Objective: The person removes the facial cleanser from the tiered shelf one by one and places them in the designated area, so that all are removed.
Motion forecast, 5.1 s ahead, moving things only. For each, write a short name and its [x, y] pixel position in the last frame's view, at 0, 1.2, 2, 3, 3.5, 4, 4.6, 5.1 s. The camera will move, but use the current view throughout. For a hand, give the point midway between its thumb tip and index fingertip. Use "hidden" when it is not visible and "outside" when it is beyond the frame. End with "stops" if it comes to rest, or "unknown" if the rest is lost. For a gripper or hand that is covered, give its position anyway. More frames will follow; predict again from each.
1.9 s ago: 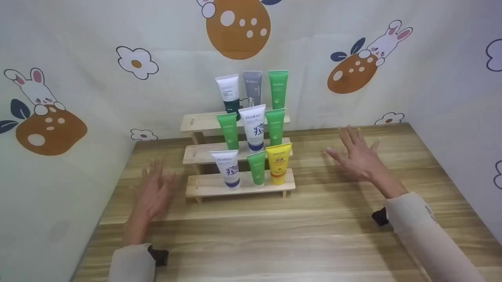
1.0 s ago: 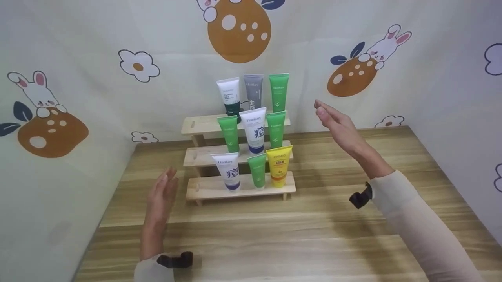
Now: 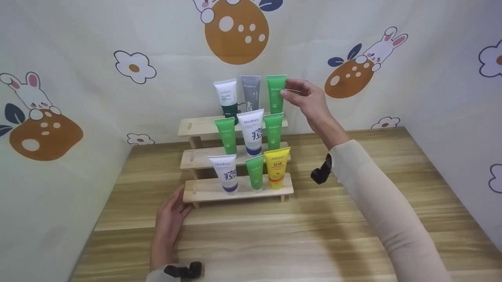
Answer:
green tube with white cap: [276, 95] [286, 95] [314, 113] [306, 146] [306, 151] [307, 153] stops
right hand: [281, 88] [286, 87] [313, 102] [305, 136] [304, 139] [306, 143] [310, 140] [305, 110]

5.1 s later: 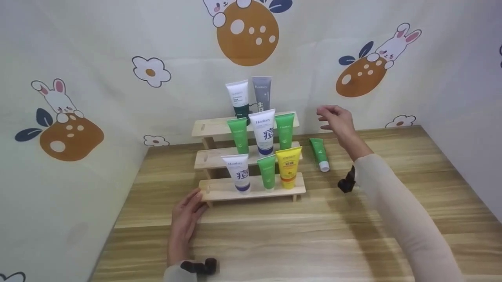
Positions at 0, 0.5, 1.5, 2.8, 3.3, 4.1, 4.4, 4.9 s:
gray tube with white cap: [263, 94] [263, 94] [262, 95] [284, 84] [310, 91] [333, 123] [333, 133] [331, 146]
right hand: [316, 110] [299, 88] [262, 79] [284, 68] [310, 73] [334, 106] [333, 117] [332, 131]

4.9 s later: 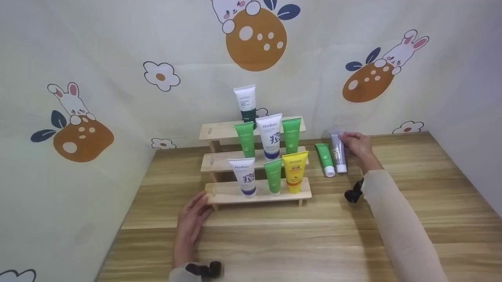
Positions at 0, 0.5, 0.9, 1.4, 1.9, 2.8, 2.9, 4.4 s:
gray tube with white cap: [338, 151] [337, 156] [338, 158] [338, 163] stops
right hand: [339, 136] [337, 142] [339, 144] [341, 141] [325, 108] [264, 90] [259, 91] [247, 96]

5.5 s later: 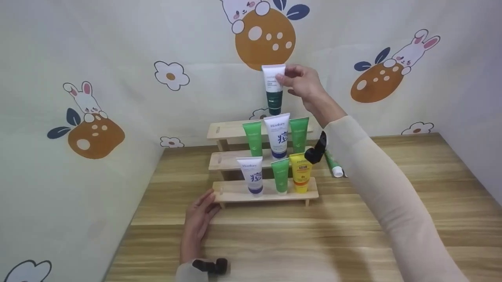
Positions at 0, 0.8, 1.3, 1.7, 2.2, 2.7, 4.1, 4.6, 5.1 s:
white and dark green tube: [274, 89] [327, 92] [349, 112] [360, 125] [367, 142] [366, 152] [365, 159] stops
right hand: [274, 75] [325, 76] [349, 95] [360, 110] [369, 128] [367, 139] [345, 117] [319, 117] [303, 127]

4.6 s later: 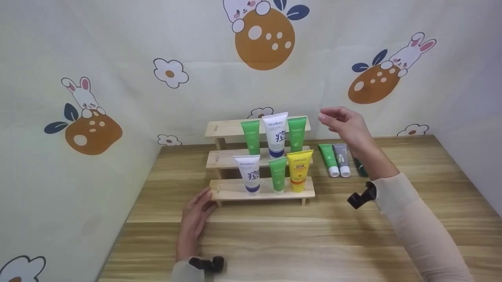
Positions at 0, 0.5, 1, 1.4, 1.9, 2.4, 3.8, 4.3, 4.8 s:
green tube with white cap: [297, 135] [297, 135] [297, 135] [297, 134] [315, 126] [343, 123] [381, 146] [379, 154] [380, 154]
right hand: [317, 116] [301, 126] [294, 131] [294, 130] [312, 119] [342, 115] [379, 134] [378, 142] unknown

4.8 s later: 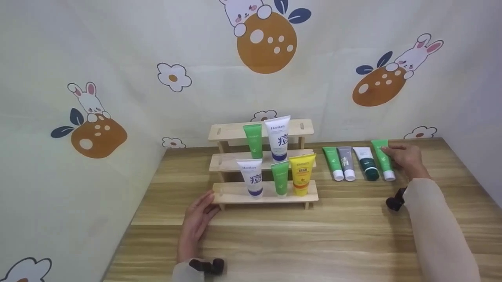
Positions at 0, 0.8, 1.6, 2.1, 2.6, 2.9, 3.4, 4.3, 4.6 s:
white tube with blue band: [278, 139] [278, 139] [278, 139] [278, 139] [278, 139] [278, 139] [278, 139] [292, 135] [316, 128]

